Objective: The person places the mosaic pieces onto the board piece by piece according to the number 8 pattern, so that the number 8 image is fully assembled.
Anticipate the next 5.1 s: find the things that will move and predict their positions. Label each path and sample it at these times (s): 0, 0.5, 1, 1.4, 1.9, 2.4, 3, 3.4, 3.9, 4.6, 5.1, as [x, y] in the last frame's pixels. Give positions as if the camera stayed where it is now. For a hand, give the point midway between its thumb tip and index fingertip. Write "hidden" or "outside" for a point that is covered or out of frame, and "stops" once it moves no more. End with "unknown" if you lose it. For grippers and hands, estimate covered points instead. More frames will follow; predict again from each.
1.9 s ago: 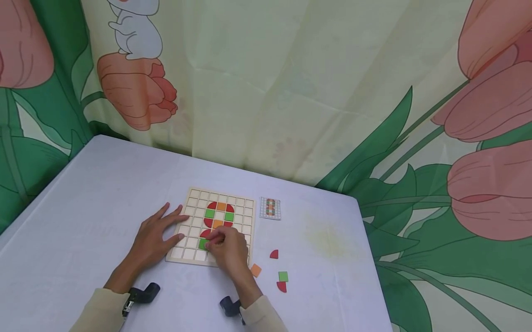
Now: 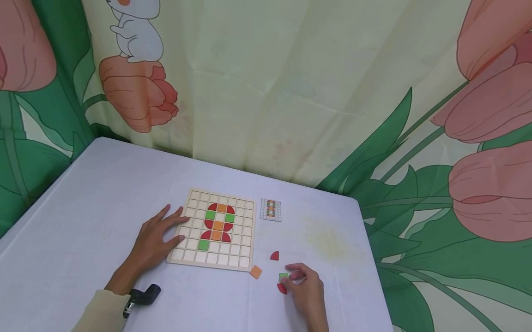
green square tile: [283, 277] [283, 277] [283, 279] [279, 277] [267, 269] [242, 258] [227, 249] stops
right hand: [286, 275] [284, 277] [285, 279] [282, 276] [270, 265] [247, 256] [230, 245] [230, 245] [238, 246] [277, 251] [275, 260]

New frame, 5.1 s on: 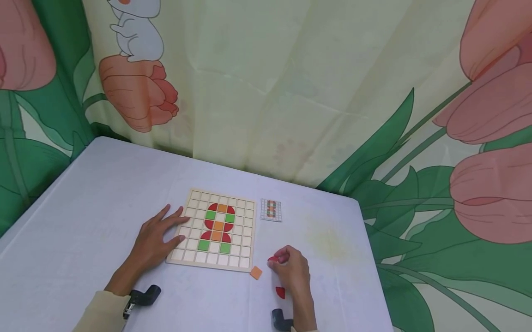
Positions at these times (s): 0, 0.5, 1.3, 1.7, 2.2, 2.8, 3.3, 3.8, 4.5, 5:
red quarter-circle tile: [274, 259] [274, 261] [275, 256] [273, 256] [273, 254] [268, 254] [242, 257] [211, 254] [201, 256] [200, 257]
right hand: [275, 261] [275, 263] [276, 257] [276, 257] [275, 253] [269, 254] [244, 257] [212, 255] [200, 256] [201, 257]

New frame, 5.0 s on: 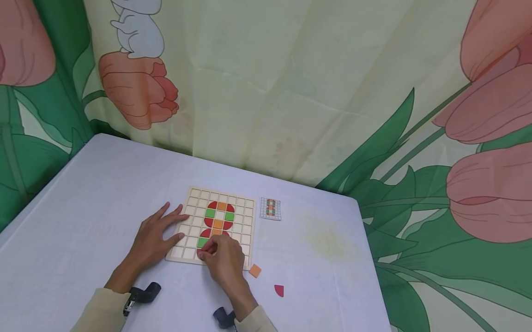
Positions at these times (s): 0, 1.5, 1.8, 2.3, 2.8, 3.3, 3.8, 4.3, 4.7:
orange square tile: [255, 271] [255, 270] [255, 270] [242, 259] [215, 255] stops
right hand: [201, 254] [258, 274] [259, 271] [246, 258] [218, 253] [215, 255] [215, 255] [252, 266] [280, 285]

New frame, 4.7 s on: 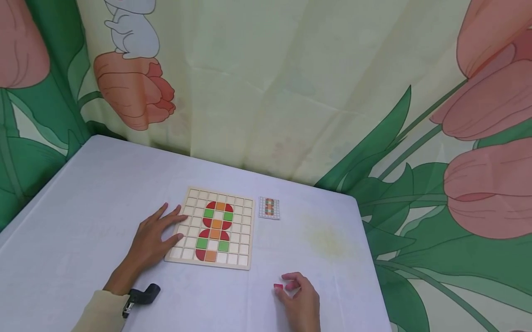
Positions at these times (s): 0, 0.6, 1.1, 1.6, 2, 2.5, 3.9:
red quarter-circle tile: [278, 288] [279, 287] [279, 286] [276, 272] [268, 259] [260, 255] [221, 257]
right hand: [280, 285] [280, 288] [276, 286] [273, 274] [268, 262] [262, 257] [222, 256]

